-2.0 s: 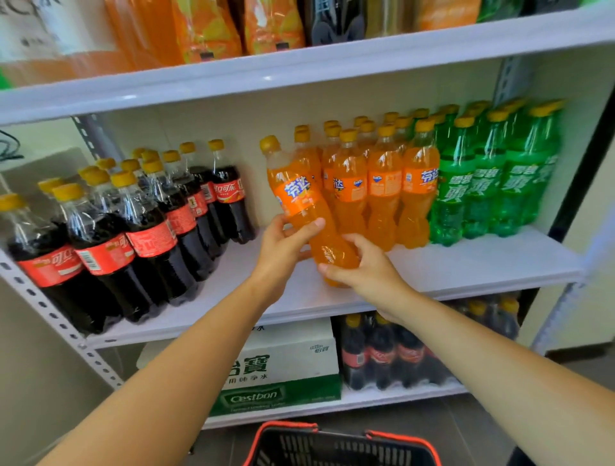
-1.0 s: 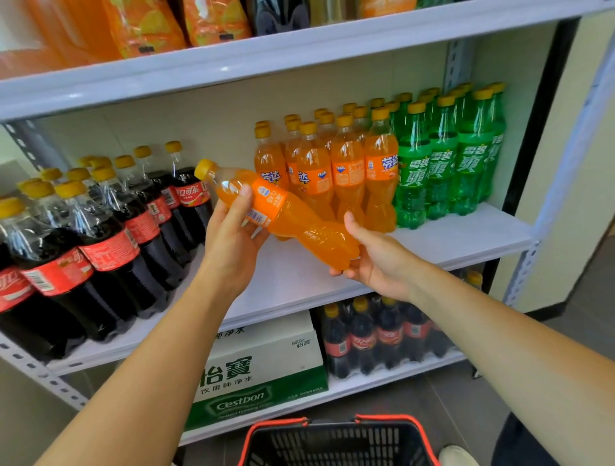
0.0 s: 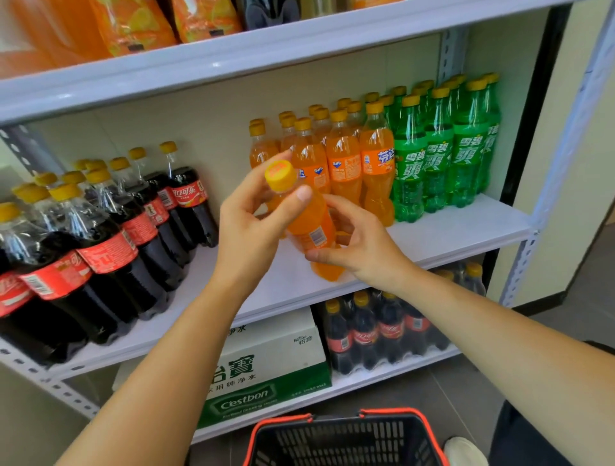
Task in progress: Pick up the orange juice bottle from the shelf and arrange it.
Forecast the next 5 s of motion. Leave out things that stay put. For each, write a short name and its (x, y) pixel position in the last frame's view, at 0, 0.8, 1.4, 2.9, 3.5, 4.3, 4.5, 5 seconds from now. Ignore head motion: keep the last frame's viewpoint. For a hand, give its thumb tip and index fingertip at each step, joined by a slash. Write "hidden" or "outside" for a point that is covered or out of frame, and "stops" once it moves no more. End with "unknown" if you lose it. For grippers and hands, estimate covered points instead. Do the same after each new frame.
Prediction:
orange Fanta bottle: (307, 223) (298, 241) (291, 240) (278, 263) (266, 268) (241, 238) (226, 234) (220, 247)
left hand: (306, 182)/(295, 150) (262, 208)/(279, 212) (279, 236)/(267, 210) (274, 283)/(264, 243) (267, 288)/(255, 249) (249, 263)/(238, 236) (233, 248)/(230, 230) (201, 224)/(213, 228)
right hand: (307, 252)/(313, 198) (292, 271)/(290, 212) (286, 266)/(286, 207) (273, 278)/(274, 231) (285, 245)/(270, 227) (270, 250)/(267, 211) (265, 277)/(260, 226) (250, 301)/(263, 242)

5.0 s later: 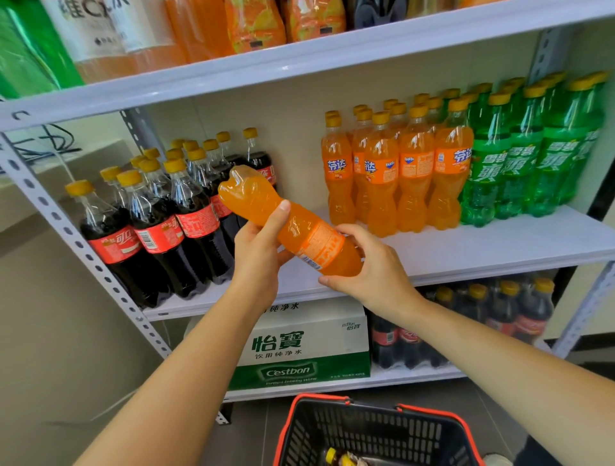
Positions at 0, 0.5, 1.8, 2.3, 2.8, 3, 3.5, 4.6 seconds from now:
orange Fanta bottle: (296, 227) (316, 217) (295, 175) (293, 173) (287, 171) stops
orange Fanta bottle: (381, 174) (381, 174) (370, 177) (362, 178) (345, 183) (344, 183) (332, 194) (295, 258)
left hand: (284, 204)/(290, 210) (291, 246)/(279, 223) (310, 195)/(294, 189) (305, 206)/(294, 197) (283, 213)/(300, 198) (280, 215)/(295, 202) (302, 215)/(300, 201) (287, 235)/(281, 228)
right hand: (317, 279)/(334, 227) (336, 238)/(343, 204) (359, 211)/(382, 194) (353, 215)/(365, 201) (340, 222)/(346, 206) (340, 222)/(345, 205) (330, 230)/(328, 221) (303, 285)/(307, 277)

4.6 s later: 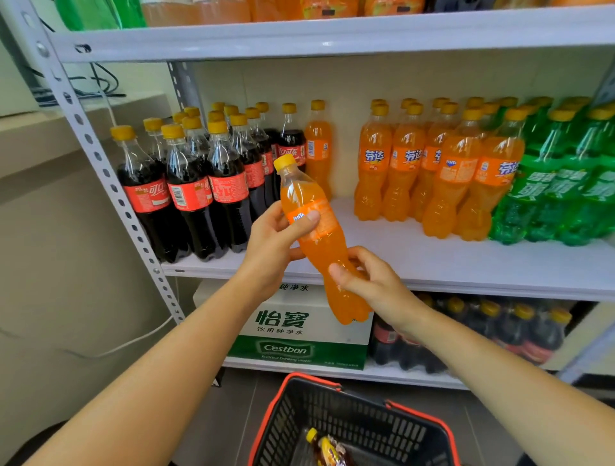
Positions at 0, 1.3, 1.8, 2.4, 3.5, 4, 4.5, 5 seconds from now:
orange Fanta bottle: (322, 240) (333, 245) (341, 251) (355, 272) (374, 287) (410, 234) (393, 231) (404, 236)
left hand: (318, 216)/(311, 208) (330, 219)/(319, 196) (317, 200)/(309, 173) (357, 237)/(368, 220) (351, 232)/(358, 199) (389, 310)/(376, 277) (380, 248)/(359, 210) (415, 232)/(399, 202)
right hand: (326, 267)/(328, 261) (324, 278)/(345, 253) (327, 285)/(350, 249) (348, 295)/(352, 243) (366, 285)/(364, 251) (439, 220)/(422, 208) (419, 246)/(432, 224) (391, 265)/(398, 216)

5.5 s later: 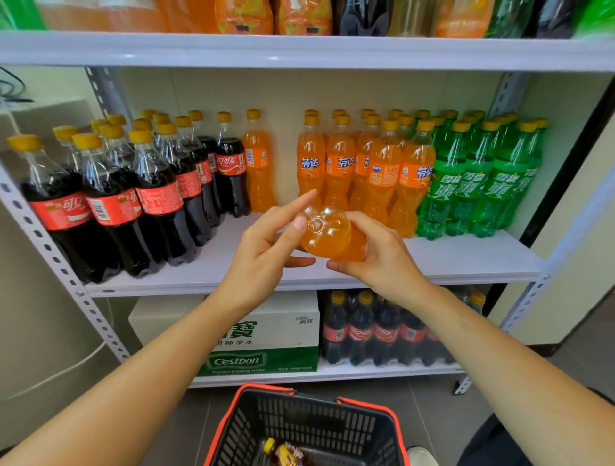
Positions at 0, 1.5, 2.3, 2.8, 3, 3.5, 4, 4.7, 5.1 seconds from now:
orange Fanta bottle: (332, 234) (261, 204) (245, 186) (242, 173) (244, 170) (251, 168) stops
orange Fanta bottle: (310, 163) (310, 163) (310, 163) (310, 163) (310, 163) (310, 163) (311, 169) (351, 218) (357, 251)
left hand: (305, 219)/(313, 193) (205, 193)/(211, 204) (236, 263)/(232, 251) (240, 274)/(234, 264) (241, 273)/(234, 264) (283, 220)/(281, 215) (319, 190)/(299, 174) (353, 238)/(349, 215) (317, 210)/(326, 206)
right hand: (324, 262)/(331, 213) (286, 238)/(304, 222) (252, 223)/(261, 209) (239, 204)/(255, 198) (242, 200)/(255, 198) (333, 227)/(339, 212) (373, 216)/(387, 208) (360, 205)/(354, 206) (364, 231)/(348, 231)

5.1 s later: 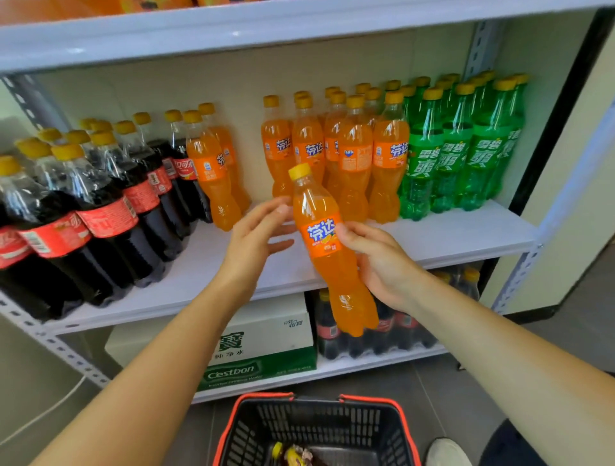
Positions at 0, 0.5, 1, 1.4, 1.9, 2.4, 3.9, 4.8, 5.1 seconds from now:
orange Fanta bottle: (332, 250) (318, 274) (318, 272) (313, 273) (308, 260) (298, 247) (292, 229) (309, 237) (297, 240)
left hand: (284, 209)/(294, 202) (267, 199)/(270, 182) (264, 196)/(278, 182) (301, 238)/(295, 209) (293, 220)/(286, 200) (295, 217)/(273, 181) (253, 204)/(253, 186) (290, 217)/(300, 218) (287, 215)/(300, 224)
right hand: (337, 226)/(323, 227) (320, 248)/(305, 248) (314, 254)/(311, 239) (322, 242)/(306, 246) (303, 251)/(312, 235) (301, 270)/(303, 247) (318, 250)/(304, 248) (329, 218)/(305, 207) (321, 222)/(297, 213)

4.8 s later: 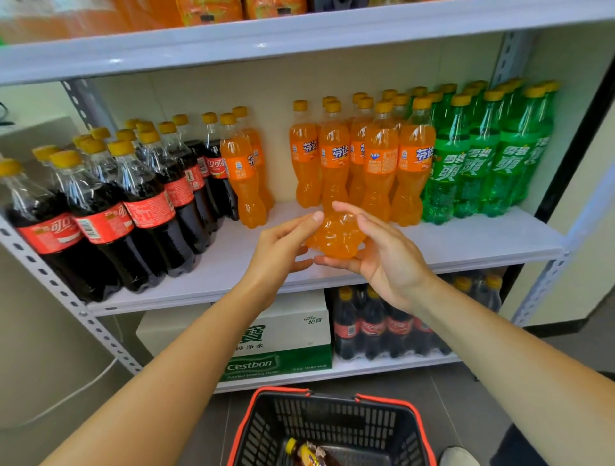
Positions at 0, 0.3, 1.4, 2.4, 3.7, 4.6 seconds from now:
orange Fanta bottle: (336, 233) (326, 235) (321, 240) (249, 196) (246, 181) (243, 182)
orange Fanta bottle: (334, 156) (334, 156) (334, 156) (334, 156) (318, 170) (293, 185)
left hand: (320, 213)/(328, 216) (319, 211)/(329, 220) (285, 226)/(295, 213) (268, 214)/(230, 181) (256, 229)/(246, 200) (256, 230)/(244, 205)
right hand: (356, 216)/(332, 205) (348, 220)/(324, 211) (329, 216)/(321, 221) (298, 266)/(297, 230) (310, 202)/(324, 187) (291, 218)/(302, 197)

